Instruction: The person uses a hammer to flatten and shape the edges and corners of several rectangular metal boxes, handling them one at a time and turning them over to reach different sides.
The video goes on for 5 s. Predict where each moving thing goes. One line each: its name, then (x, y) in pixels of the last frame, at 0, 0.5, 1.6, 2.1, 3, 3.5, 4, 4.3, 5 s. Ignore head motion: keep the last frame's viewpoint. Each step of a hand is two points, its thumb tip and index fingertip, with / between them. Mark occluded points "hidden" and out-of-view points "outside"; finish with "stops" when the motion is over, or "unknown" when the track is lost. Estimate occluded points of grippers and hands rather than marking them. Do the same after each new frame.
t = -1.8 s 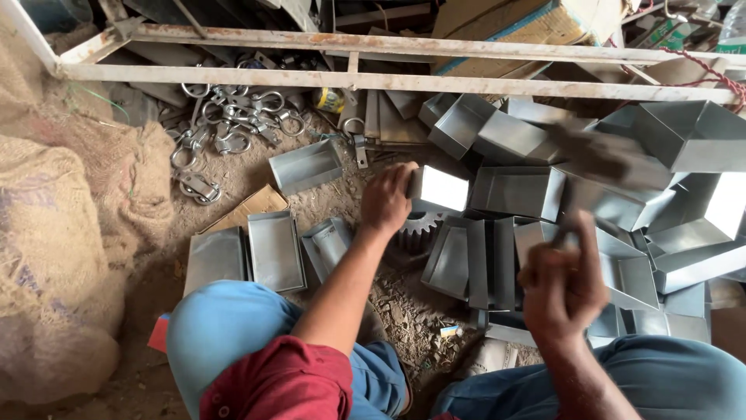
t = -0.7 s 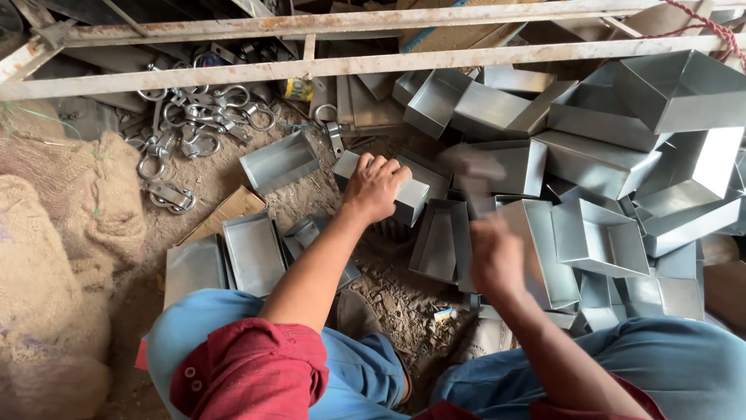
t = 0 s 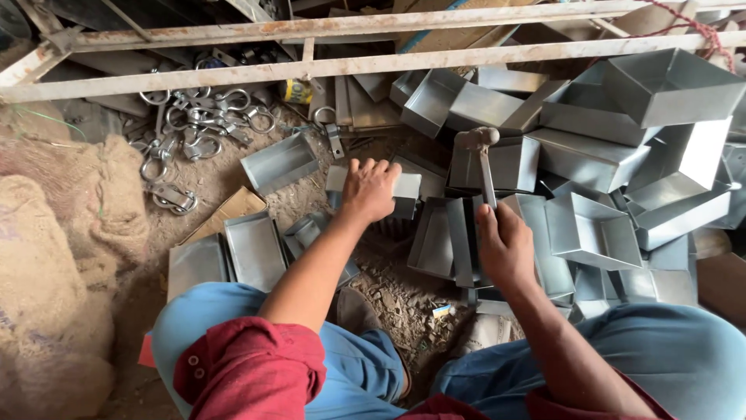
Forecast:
ball-peen hammer: (486, 178) (467, 196) (465, 196) (430, 221) (493, 197) (465, 187) (437, 207) (443, 193) (470, 188)
rectangular sheet-metal box: (375, 190) (377, 217) (385, 211) (367, 193) (418, 219) (398, 203) (371, 186) (375, 187) (376, 191)
left hand: (384, 192)/(395, 168) (384, 190)/(384, 193) (356, 167)/(353, 158) (343, 155)/(342, 150) (386, 194)/(384, 164) (402, 185)/(418, 177) (378, 179)/(398, 160) (382, 179)/(399, 159) (398, 176)/(394, 165)
right hand: (485, 209)/(485, 226) (472, 223)/(471, 234) (458, 219)/(453, 229) (447, 242)/(446, 249) (458, 229)/(469, 215) (436, 236)/(459, 213) (455, 228)/(454, 224) (458, 220)/(459, 205) (475, 217)/(476, 205)

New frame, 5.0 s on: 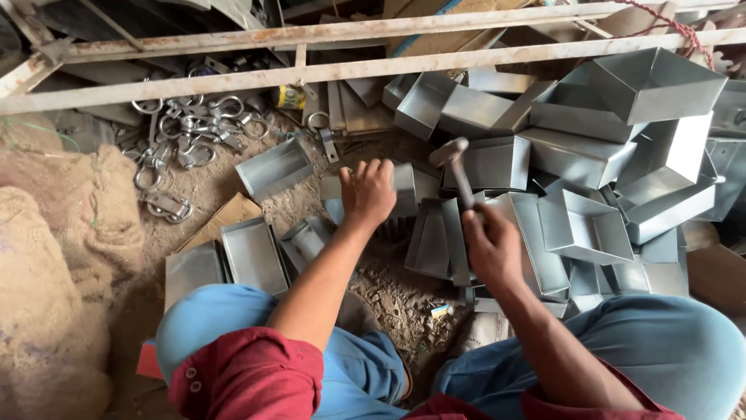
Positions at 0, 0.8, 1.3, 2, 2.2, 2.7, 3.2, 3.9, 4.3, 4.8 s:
ball-peen hammer: (463, 187) (395, 169) (385, 142) (403, 142) (403, 167) (460, 191) (426, 202) (425, 183) (438, 174) (424, 210)
rectangular sheet-metal box: (371, 194) (406, 170) (400, 176) (405, 172) (411, 173) (413, 177) (360, 184) stops
left hand: (392, 178)/(387, 168) (383, 188)/(369, 175) (385, 187)/(369, 173) (388, 187)/(372, 174) (389, 189)/(373, 174) (384, 177)/(387, 155) (370, 185)/(385, 173) (371, 178)/(383, 169) (380, 176)/(384, 174) (382, 177)/(386, 174)
right hand: (468, 214)/(468, 203) (438, 192)/(426, 151) (421, 182)/(402, 145) (443, 193)/(416, 153) (432, 205)/(408, 167) (476, 226)/(486, 183) (442, 221)/(451, 230) (437, 207)/(448, 209) (447, 201)/(457, 212) (438, 225)/(444, 216)

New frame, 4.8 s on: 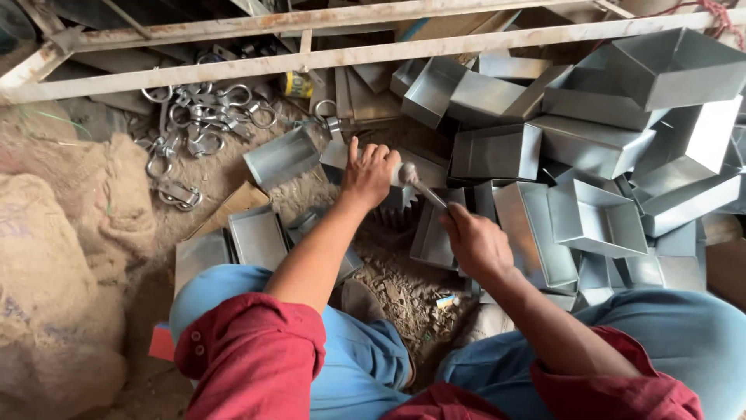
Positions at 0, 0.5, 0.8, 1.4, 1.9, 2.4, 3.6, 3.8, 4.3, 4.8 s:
ball-peen hammer: (428, 195) (438, 168) (433, 174) (474, 144) (466, 147) (435, 162) (453, 183) (472, 189) (457, 264) (481, 320)
rectangular sheet-metal box: (368, 173) (369, 173) (371, 178) (405, 188) (364, 172) (359, 171) (357, 184) (384, 203) (427, 225) (421, 245)
left hand: (385, 163)/(390, 159) (387, 165)/(391, 160) (388, 164)/(392, 161) (388, 164)/(405, 151) (378, 157)/(388, 153) (382, 165)/(387, 155) (367, 176)/(387, 156) (366, 179)/(383, 162) (402, 201)/(416, 175) (399, 213)/(393, 196)
right hand: (442, 210)/(448, 201) (455, 209)/(449, 173) (452, 213)/(442, 177) (482, 181)/(491, 141) (475, 188)/(481, 149) (451, 211)/(440, 175) (462, 212)/(475, 165) (461, 224)/(487, 170) (422, 298)/(436, 240) (446, 275)/(439, 282)

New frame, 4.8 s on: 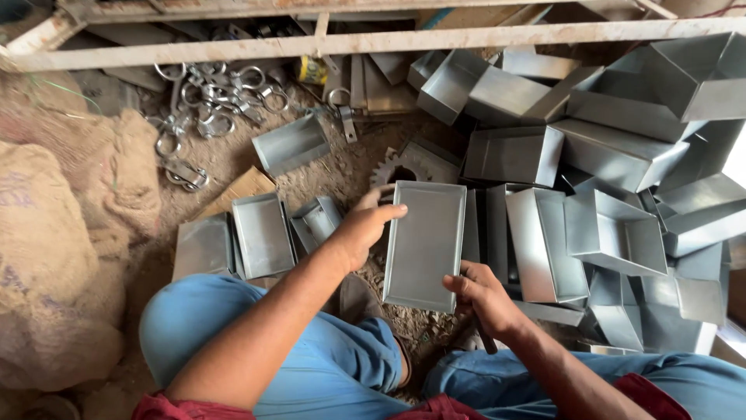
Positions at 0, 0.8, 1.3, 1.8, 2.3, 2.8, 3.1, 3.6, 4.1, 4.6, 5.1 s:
ball-peen hammer: (480, 329) (486, 333) (489, 336) (472, 279) (473, 206) (434, 154) (428, 150) (421, 143) (464, 161) (471, 181) (450, 175)
rectangular sheet-metal box: (424, 245) (438, 240) (439, 247) (411, 213) (390, 152) (392, 151) (394, 148) (392, 145) (394, 148) (372, 186) (376, 169)
left hand: (404, 209)/(400, 190) (409, 209)/(397, 187) (390, 254)/(435, 236) (407, 244)/(398, 232) (410, 178)/(392, 185) (413, 178)/(398, 180) (412, 177)/(398, 180) (410, 176)/(398, 184) (409, 175)/(404, 178) (391, 146)/(378, 172) (403, 134)/(395, 142)
right hand: (447, 279)/(440, 285) (468, 265)/(449, 279) (471, 272)/(451, 282) (478, 243)/(451, 252) (473, 254)/(489, 206) (461, 206)/(456, 160) (459, 192)/(452, 144) (440, 200)/(433, 156) (475, 200)/(479, 153) (479, 224)/(485, 183) (468, 221)/(464, 181)

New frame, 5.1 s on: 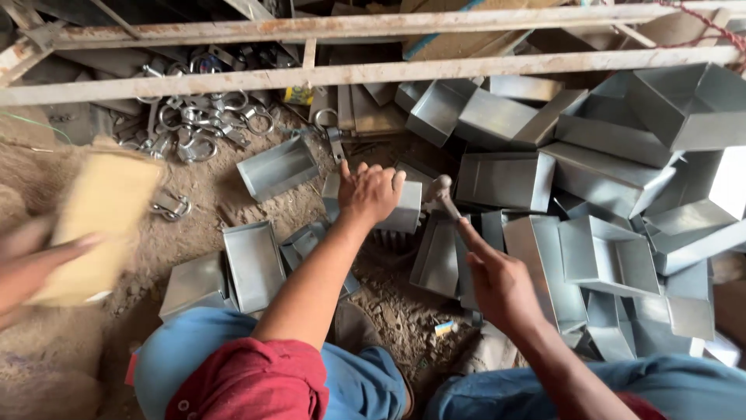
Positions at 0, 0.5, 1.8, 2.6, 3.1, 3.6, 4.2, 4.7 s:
ball-peen hammer: (452, 211) (467, 196) (476, 234) (478, 248) (504, 348) (511, 284) (508, 313) (494, 292)
rectangular sheet-metal box: (374, 202) (375, 198) (378, 216) (410, 239) (454, 272) (464, 274) (473, 273) (443, 265)
left hand: (401, 168)/(393, 174) (402, 169)/(393, 177) (401, 185)/(386, 207) (384, 189)/(379, 219) (462, 300)/(441, 295) (451, 277)/(427, 215) (450, 301)/(449, 268) (415, 247)/(420, 223)
right hand: (472, 258)/(466, 218) (472, 249)/(469, 208) (484, 267)/(493, 225) (485, 282)/(501, 239) (517, 273)/(467, 300) (491, 307)/(467, 292) (475, 321)/(468, 287) (462, 325)/(473, 266)

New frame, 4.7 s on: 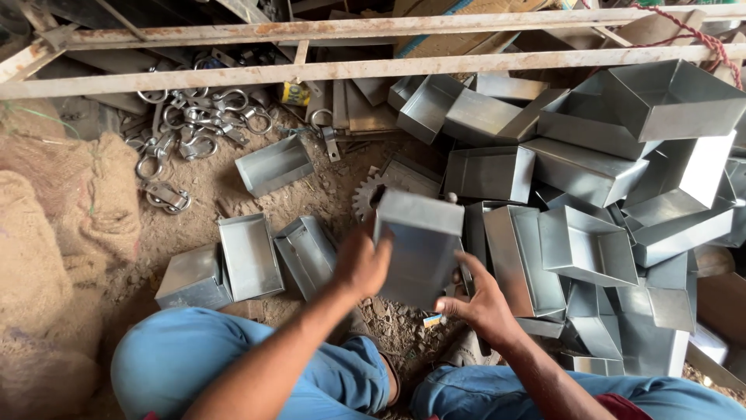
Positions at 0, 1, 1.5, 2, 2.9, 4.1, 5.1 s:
ball-peen hammer: (466, 274) (412, 208) (415, 200) (430, 192) (411, 218) (415, 213) (441, 274)
rectangular sheet-metal box: (416, 249) (352, 195) (352, 193) (352, 192) (354, 197) (354, 193) (397, 250)
left hand: (389, 231)/(394, 209) (364, 199)/(377, 182) (366, 192)/(377, 178) (364, 190)/(372, 181) (364, 199)/(376, 182) (368, 195)/(379, 179) (373, 236)/(388, 209)
right hand: (434, 305)/(447, 250) (437, 255)/(427, 217) (430, 241)/(424, 205) (436, 233)/(436, 195) (427, 252)/(423, 216) (425, 256)/(422, 218) (412, 314)/(440, 253)

